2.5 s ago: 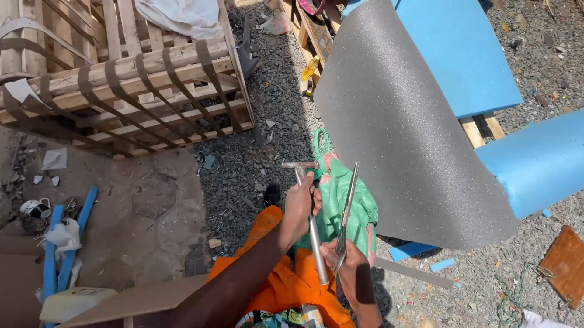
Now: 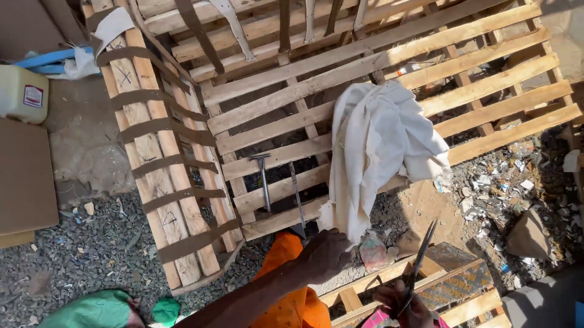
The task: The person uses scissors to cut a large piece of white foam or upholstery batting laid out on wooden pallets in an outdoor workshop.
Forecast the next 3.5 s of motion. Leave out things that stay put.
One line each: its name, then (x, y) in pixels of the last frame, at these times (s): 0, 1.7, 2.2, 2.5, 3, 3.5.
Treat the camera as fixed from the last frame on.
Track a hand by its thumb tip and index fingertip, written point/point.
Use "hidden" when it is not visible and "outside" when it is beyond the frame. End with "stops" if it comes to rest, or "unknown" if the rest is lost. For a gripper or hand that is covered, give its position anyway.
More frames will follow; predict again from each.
large black scissors: (413, 276) hidden hidden outside outside outside
large white fabric sheet: (379, 146) (338, 201) (256, 135) (205, 94) (203, 84) (202, 104)
right hand: (399, 275)/(385, 279) (259, 140)/(278, 146) unknown

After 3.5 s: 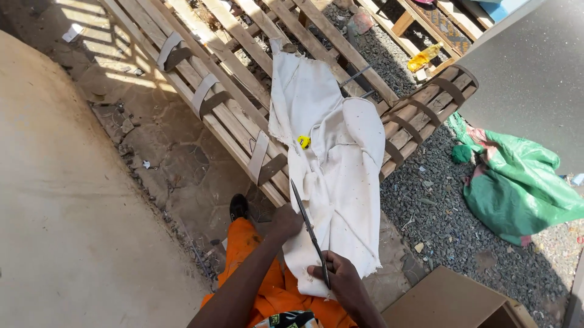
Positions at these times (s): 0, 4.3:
large black scissors: (312, 237) (300, 264)
large white fabric sheet: (328, 173) (278, 150)
left hand: (306, 211)/(294, 215) (223, 145)/(194, 136)
right hand: (306, 270)/(309, 268) (281, 286)/(291, 293)

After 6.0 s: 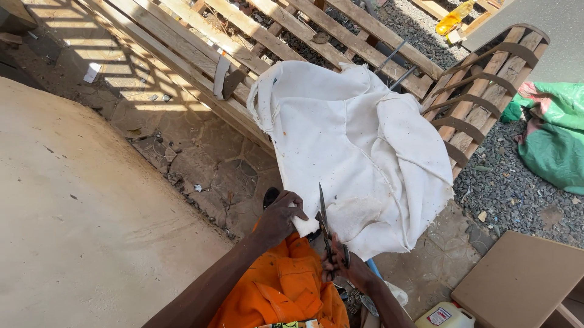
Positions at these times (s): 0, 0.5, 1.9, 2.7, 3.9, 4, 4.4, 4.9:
large black scissors: (327, 232) (325, 235) (314, 223) (299, 196) (288, 168) (287, 167) (289, 160) (287, 156)
large white fabric sheet: (354, 153) (351, 150) (348, 158) (343, 139) (336, 129) (336, 132) (344, 137) (346, 139)
left hand: (292, 219)/(305, 220) (308, 199)/(289, 194) (302, 214)/(292, 212) (287, 207)/(267, 203) (259, 205)/(240, 202) (258, 202)/(240, 192) (252, 205)/(244, 201) (228, 189)/(220, 186)
right hand: (337, 235)/(324, 263) (326, 242)/(326, 266) (318, 222)/(315, 250) (304, 195)/(297, 220) (294, 169)/(284, 196) (290, 166)/(286, 193) (290, 160)/(283, 185) (290, 155)/(284, 177)

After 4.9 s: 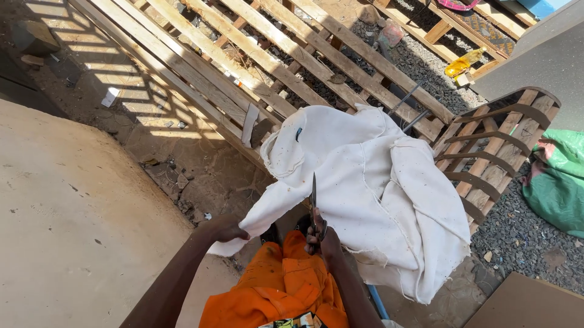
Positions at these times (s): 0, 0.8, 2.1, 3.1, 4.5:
large black scissors: (314, 211) (328, 203) (305, 189) (303, 204) (298, 181)
large white fabric sheet: (369, 193) (378, 184) (364, 175) stops
left hand: (252, 237)/(242, 231) (306, 174)/(284, 184) (294, 184)/(267, 174) (288, 187)/(261, 179) (273, 191)/(265, 192)
right hand: (318, 211)/(309, 231) (332, 200)/(325, 226) (311, 187)/(294, 214) (305, 201)/(299, 230) (302, 176)/(294, 204)

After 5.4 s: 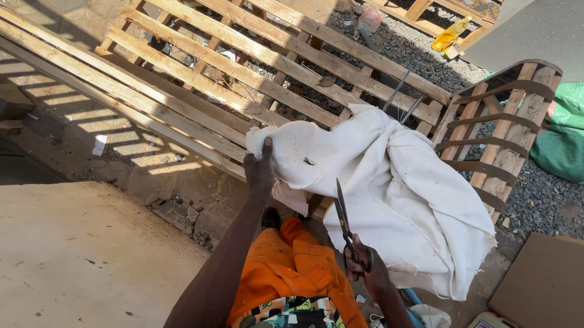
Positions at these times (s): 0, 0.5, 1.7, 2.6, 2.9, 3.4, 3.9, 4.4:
large black scissors: (346, 228) (315, 231) (301, 203) (295, 184) (292, 177) (298, 196) (291, 191) (265, 186)
large white fabric sheet: (388, 191) (368, 190) (362, 190) (369, 185) (368, 183) (357, 174) (349, 164) (335, 170)
left hand: (268, 146)/(273, 147) (264, 201)/(258, 197) (277, 222)/(272, 228) (259, 223)/(251, 231) (251, 225)/(242, 234) (239, 167)/(233, 167) (250, 142)/(246, 143) (253, 182)/(248, 177)
right hand: (355, 241)/(346, 263) (317, 241)/(321, 265) (304, 199)/(296, 227) (297, 180)/(293, 202) (295, 169)/(290, 198) (299, 199)/(302, 223) (290, 201)/(290, 223) (266, 189)/(267, 214)

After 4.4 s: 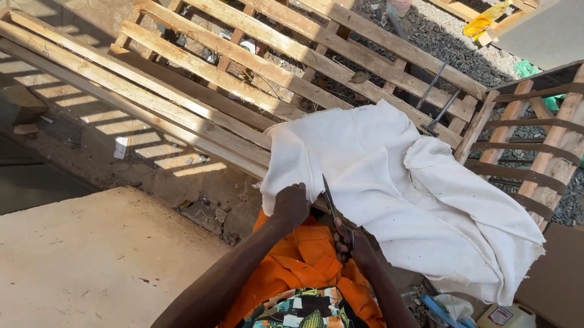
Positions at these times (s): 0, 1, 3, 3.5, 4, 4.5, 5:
large black scissors: (334, 213) (333, 203) (319, 187) (325, 186) (327, 195) (316, 188) (314, 195)
large white fabric sheet: (401, 191) (414, 202) (407, 196) (412, 194) (399, 189) (388, 181) (391, 188)
right hand: (337, 217)/(339, 241) (336, 200)/(325, 228) (318, 179)/(321, 201) (327, 185)/(326, 205) (331, 203)/(332, 224) (318, 197)/(316, 218) (322, 199)/(309, 230)

